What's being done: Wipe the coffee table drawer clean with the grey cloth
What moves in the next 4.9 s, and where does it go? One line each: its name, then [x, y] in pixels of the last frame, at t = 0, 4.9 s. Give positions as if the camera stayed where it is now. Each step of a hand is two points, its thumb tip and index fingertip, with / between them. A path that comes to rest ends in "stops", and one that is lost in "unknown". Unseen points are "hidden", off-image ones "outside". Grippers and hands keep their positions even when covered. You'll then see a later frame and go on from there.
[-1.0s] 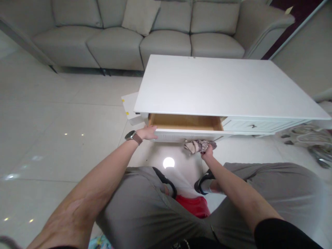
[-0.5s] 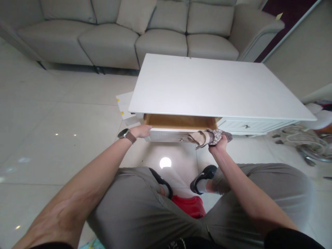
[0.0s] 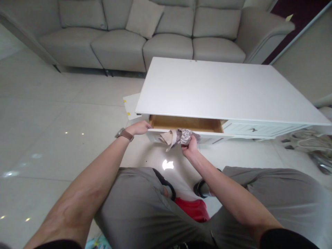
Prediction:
grey patterned cloth: [179, 138] [218, 132]
right hand: [187, 135]/[186, 134] [207, 136]/[210, 129]

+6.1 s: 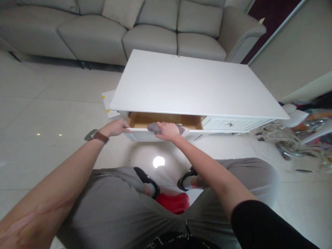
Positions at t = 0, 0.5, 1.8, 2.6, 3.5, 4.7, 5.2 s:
grey patterned cloth: [167, 129] [206, 128] [198, 129] [158, 129] [163, 128] [126, 126] [126, 135]
right hand: [156, 134]/[157, 126] [205, 128]/[207, 126] [190, 132]/[193, 126] [150, 137]/[151, 127] [157, 138]/[156, 130] [185, 135]/[185, 131] [183, 135]/[186, 132]

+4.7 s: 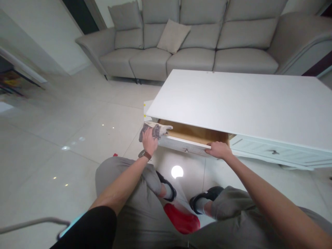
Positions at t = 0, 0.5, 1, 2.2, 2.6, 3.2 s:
grey patterned cloth: [154, 131] [153, 138] [152, 144] [171, 148] [175, 146] [187, 142]

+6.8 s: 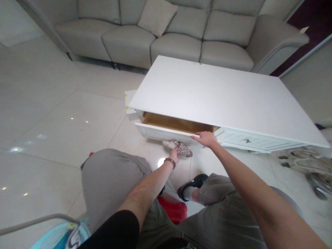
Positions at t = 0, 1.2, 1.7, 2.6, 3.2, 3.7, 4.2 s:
grey patterned cloth: [178, 148] [131, 111] [164, 127] [148, 125] [179, 131] [210, 126] [198, 108]
white wooden drawer: [175, 132] [178, 136] [179, 136] [181, 134] [182, 134] [188, 135] [188, 135]
left hand: [178, 146]/[179, 146] [129, 109]/[129, 107] [173, 137]/[178, 128] [155, 134]/[163, 125] [188, 142]/[196, 133] [217, 110]/[214, 107] [196, 102]/[191, 97]
right hand: [191, 136]/[195, 135] [212, 146]/[208, 140] [220, 145]/[216, 142] [215, 142]/[210, 138] [214, 139]/[209, 136] [229, 128]/[217, 113] [212, 108]/[213, 96]

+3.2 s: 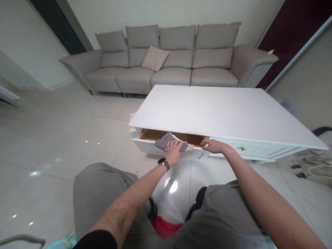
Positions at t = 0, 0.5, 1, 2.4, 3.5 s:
grey patterned cloth: [173, 143] [197, 136] [185, 121] [193, 117] [193, 117]
white wooden drawer: [170, 145] [166, 142] [166, 142] [168, 143] [168, 136]
left hand: [179, 152]/[186, 144] [191, 121]/[191, 119] [174, 117]/[173, 113] [144, 142]/[151, 126] [149, 130]/[152, 120]
right hand: [202, 147]/[199, 146] [203, 135]/[197, 124] [189, 120]/[192, 111] [201, 149]/[200, 131] [198, 136]/[199, 129]

